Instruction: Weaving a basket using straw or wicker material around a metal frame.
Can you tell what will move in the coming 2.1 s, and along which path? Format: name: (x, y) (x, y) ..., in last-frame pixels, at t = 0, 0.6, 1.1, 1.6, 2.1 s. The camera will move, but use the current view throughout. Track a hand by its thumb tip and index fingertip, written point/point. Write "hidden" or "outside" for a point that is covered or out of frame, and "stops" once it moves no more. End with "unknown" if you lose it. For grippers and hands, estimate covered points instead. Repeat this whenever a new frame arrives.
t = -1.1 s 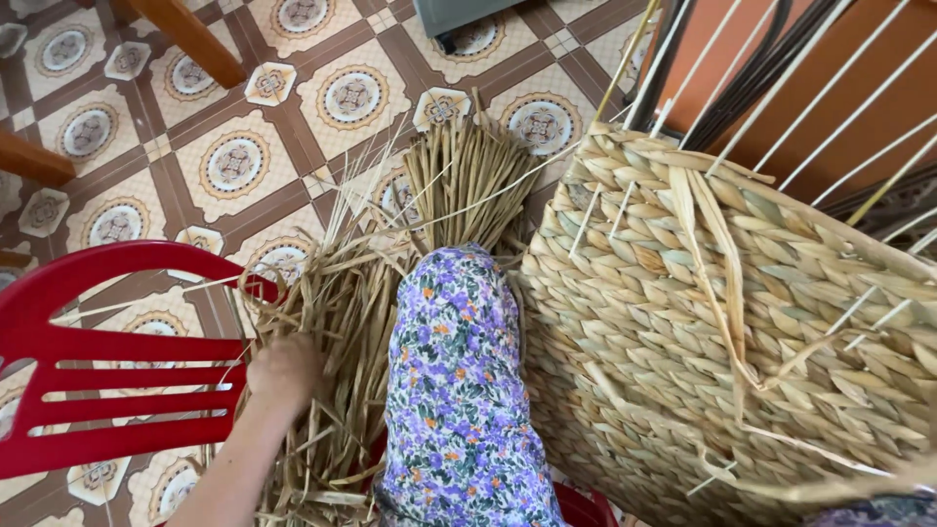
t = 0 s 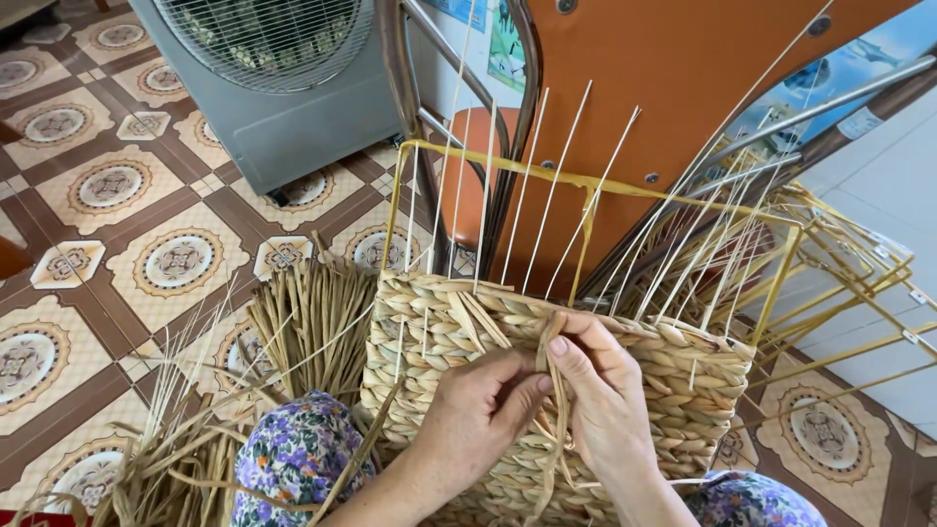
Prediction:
dried straw strand: (553, 366) (689, 431) (657, 346) (651, 342) (552, 309)
left hand: (547, 383)/(544, 377) (469, 281)/(468, 275) (487, 292)/(481, 284) (496, 287)/(488, 284) (515, 294)/(521, 292)
right hand: (561, 341)/(547, 322) (814, 320)/(793, 301) (534, 297)/(536, 290) (507, 295)/(517, 281) (578, 317)/(562, 305)

